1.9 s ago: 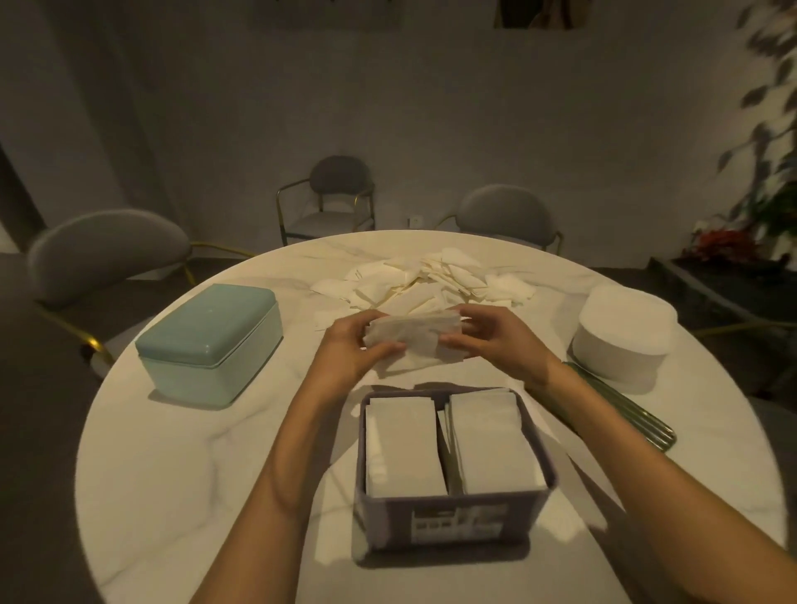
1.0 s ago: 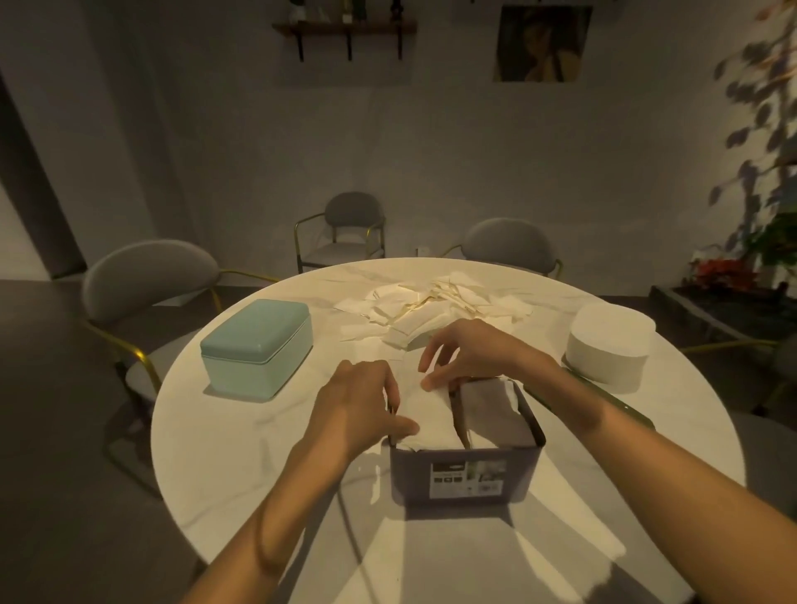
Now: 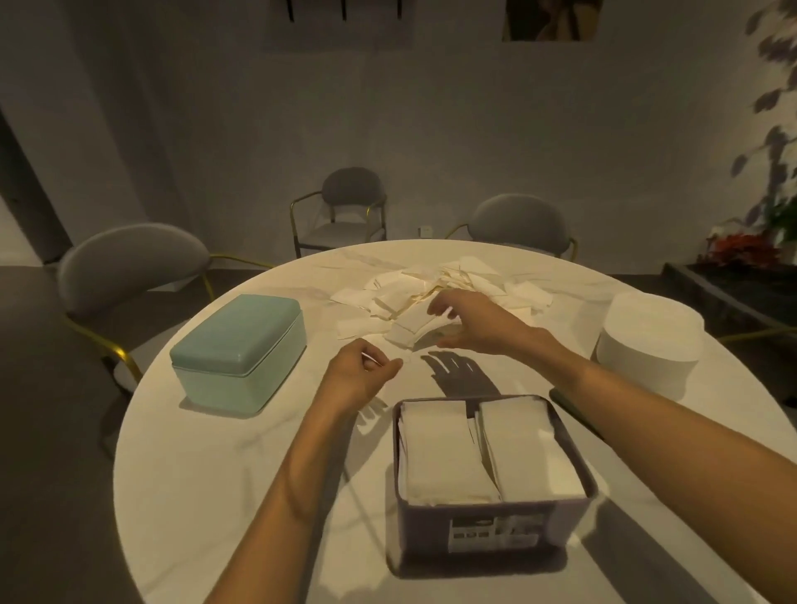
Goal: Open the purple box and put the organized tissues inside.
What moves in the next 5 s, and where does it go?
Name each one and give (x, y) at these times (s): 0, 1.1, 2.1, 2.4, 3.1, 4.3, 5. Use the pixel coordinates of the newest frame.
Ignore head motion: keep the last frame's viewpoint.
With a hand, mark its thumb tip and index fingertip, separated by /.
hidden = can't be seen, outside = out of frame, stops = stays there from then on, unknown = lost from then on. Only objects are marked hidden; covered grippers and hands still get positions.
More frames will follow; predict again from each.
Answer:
stack of white tissues: (417, 321) (431, 320) (430, 350) (434, 349) (432, 354) (437, 352) (441, 355)
left hand: (402, 357)/(384, 362) (434, 346)/(416, 334) (415, 348)/(421, 338) (445, 351)/(425, 342) (414, 334)/(414, 336) (425, 336)/(420, 343) (425, 357)/(423, 347)
right hand: (431, 341)/(429, 313) (446, 329)/(439, 317) (450, 343)/(443, 336) (450, 344)/(450, 335) (445, 354)/(437, 327) (444, 363)/(434, 325) (464, 356)/(459, 331)

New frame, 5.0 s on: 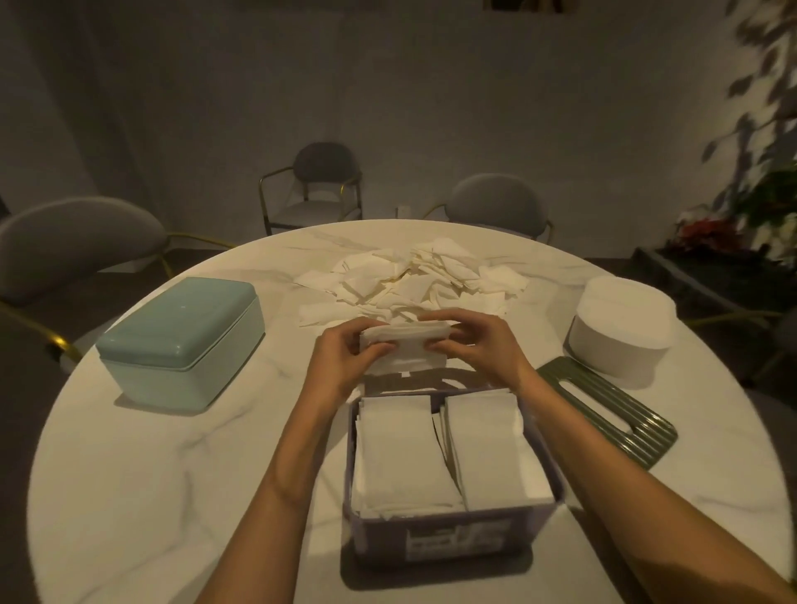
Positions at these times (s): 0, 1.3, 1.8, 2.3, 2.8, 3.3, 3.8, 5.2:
stack of white tissues: (407, 345) (500, 447) stops
bunch of white tissues: hidden hidden hidden (406, 295) (415, 280) (394, 332) (410, 339) (394, 332)
left hand: (392, 345)/(389, 335) (506, 469)/(450, 413) (404, 331)/(385, 338) (381, 322)/(380, 327) (364, 305)/(367, 320) (401, 316)/(407, 318) (426, 349)/(420, 342) (367, 316)/(385, 318)
right hand: (433, 344)/(428, 317) (474, 397)/(482, 380) (447, 332)/(450, 315) (409, 300)/(401, 288) (436, 265)/(427, 270) (399, 307)/(404, 284) (404, 290)/(407, 284) (429, 280)/(417, 270)

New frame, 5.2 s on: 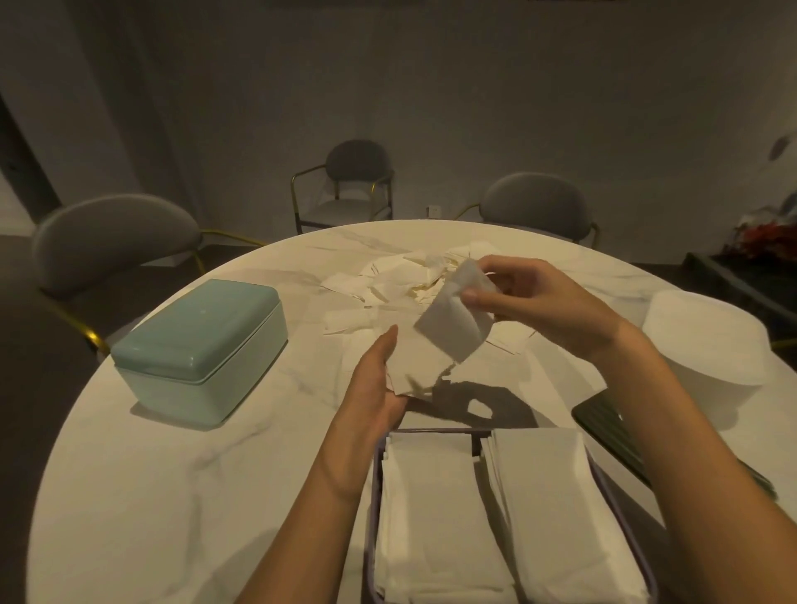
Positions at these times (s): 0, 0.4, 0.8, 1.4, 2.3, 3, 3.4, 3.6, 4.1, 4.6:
bunch of white tissues: (427, 349) (441, 370) (428, 358) (427, 371) (412, 361) (402, 368) (323, 348) (319, 348) (319, 347) (358, 347)
left hand: (396, 328)/(416, 330) (410, 319)/(458, 344) (398, 321)/(445, 342) (416, 321)/(449, 341) (382, 320)/(383, 329) (373, 304)/(432, 337) (324, 317)/(337, 323) (315, 318)/(330, 326) (320, 321)/(334, 325) (348, 306)/(378, 309)
right hand: (472, 294)/(456, 281) (429, 351)/(433, 305) (440, 325)/(442, 311) (430, 347)/(437, 320) (421, 377)/(419, 316) (416, 340)/(409, 305) (387, 358)/(372, 315) (379, 368)/(357, 316) (383, 333)/(370, 323) (387, 350)/(374, 351)

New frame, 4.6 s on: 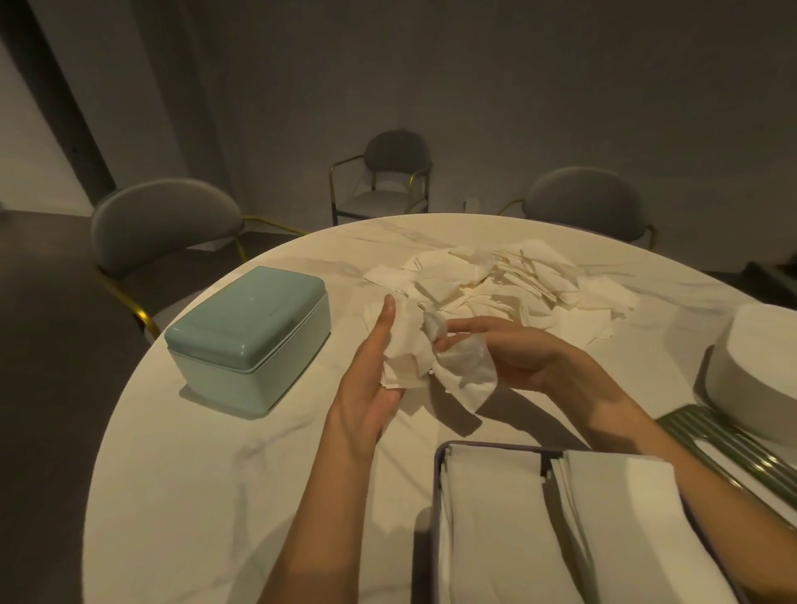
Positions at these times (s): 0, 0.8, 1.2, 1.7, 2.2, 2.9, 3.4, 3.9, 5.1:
bunch of white tissues: (406, 345) (413, 349) (422, 347) (429, 358) (435, 380) (436, 391) (447, 381) (443, 348) (414, 354)
left hand: (399, 302)/(428, 307) (434, 338)/(435, 325) (455, 343)/(444, 317) (396, 302)/(441, 308) (394, 311)/(451, 325) (409, 304)/(463, 336) (449, 315)/(490, 346) (474, 354)/(460, 321) (408, 301)/(435, 325)
right hand: (438, 351)/(422, 351) (453, 328)/(457, 330) (455, 315)/(457, 321) (456, 313)/(447, 315) (431, 355)/(430, 329) (440, 363)/(443, 338) (457, 354)/(462, 323) (458, 307)/(462, 304) (449, 295)/(435, 266)

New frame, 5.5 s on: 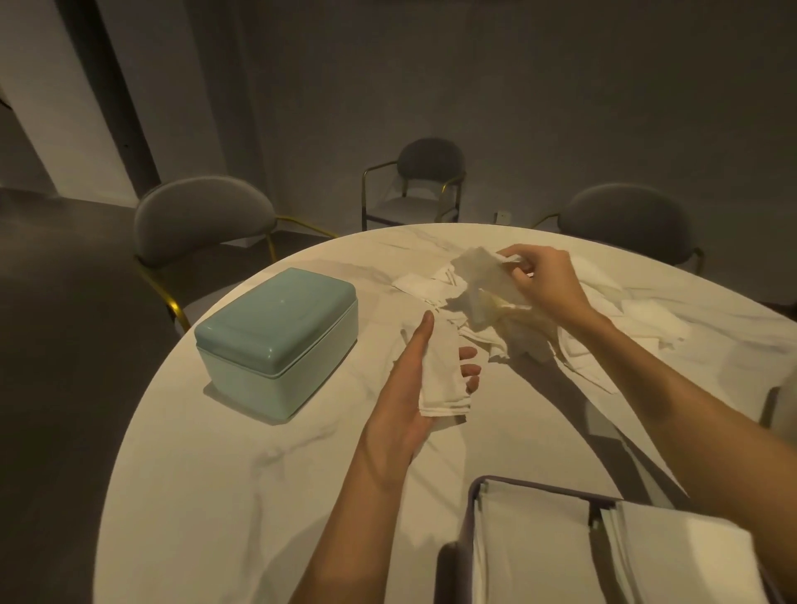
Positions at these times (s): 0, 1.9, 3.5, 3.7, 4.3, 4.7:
bunch of white tissues: (442, 370) (486, 399) (459, 391) (472, 378) (452, 382) (441, 374)
left hand: (434, 315)/(468, 351) (462, 370)/(470, 381) unknown
right hand: (509, 266)/(500, 253) (450, 351)/(443, 337) (462, 343)/(463, 331) (498, 326)/(483, 313) (488, 341)/(483, 306) (486, 330)/(483, 311)

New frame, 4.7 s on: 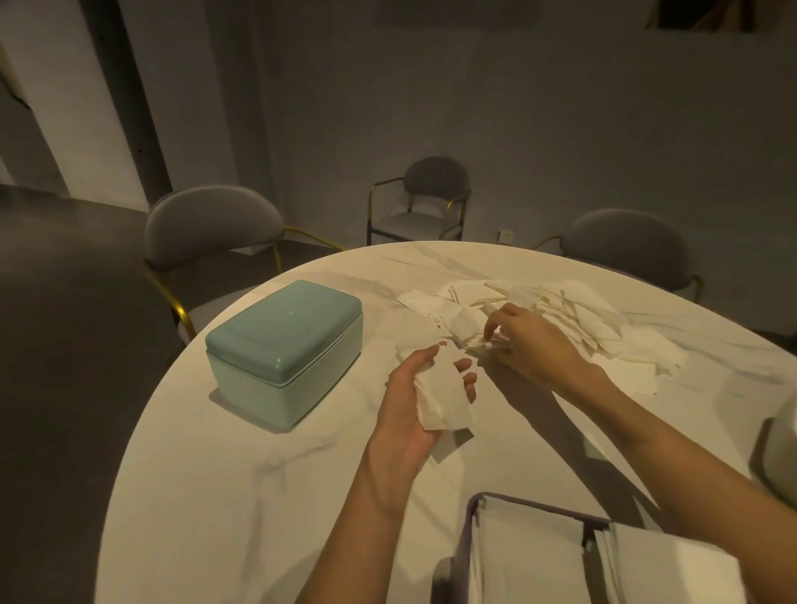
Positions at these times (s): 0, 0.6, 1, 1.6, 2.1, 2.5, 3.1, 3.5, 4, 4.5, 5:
bunch of white tissues: (442, 390) (474, 399) (465, 395) (460, 392) (482, 407) (496, 413) (517, 392) (516, 399) (509, 407) (526, 416) (538, 419)
left hand: (445, 350)/(455, 349) (469, 343)/(503, 353) (486, 368)/(487, 350) (452, 340)/(475, 347) (479, 338)/(506, 364) (496, 354)/(508, 373) (524, 405)/(501, 360) (524, 402)/(499, 359) (479, 340)/(481, 362) (465, 324)/(492, 391) (567, 442)/(557, 405)
right hand: (488, 349)/(485, 329) (490, 343)/(480, 328) (512, 336)/(508, 341) (510, 359)/(493, 338) (491, 372)/(493, 361) (495, 397)/(489, 362) (527, 401)/(527, 377) (528, 406)/(526, 387) (499, 425)/(521, 358) (535, 395)/(526, 347) (533, 366)/(530, 345)

